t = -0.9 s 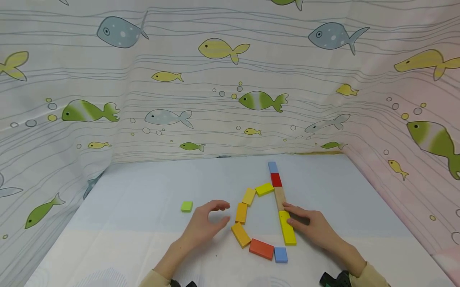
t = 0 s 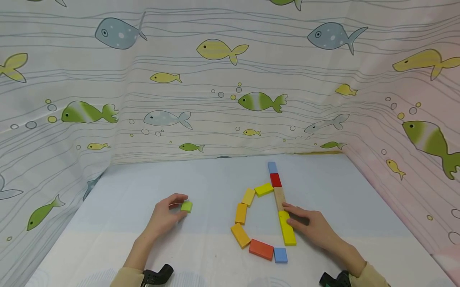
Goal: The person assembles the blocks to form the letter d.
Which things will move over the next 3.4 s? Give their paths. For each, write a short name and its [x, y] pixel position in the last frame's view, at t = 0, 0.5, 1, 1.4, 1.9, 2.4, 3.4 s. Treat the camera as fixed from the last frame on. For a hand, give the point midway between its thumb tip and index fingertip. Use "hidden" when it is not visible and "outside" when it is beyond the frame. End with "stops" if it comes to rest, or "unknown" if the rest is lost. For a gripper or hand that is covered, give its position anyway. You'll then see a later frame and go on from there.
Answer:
small light green square block: [187, 206] [189, 207] [221, 211] [261, 234] [287, 252] [295, 255] [293, 255]
left hand: [181, 206] [185, 207] [218, 214] [259, 236] [287, 253] [293, 259] [292, 258]

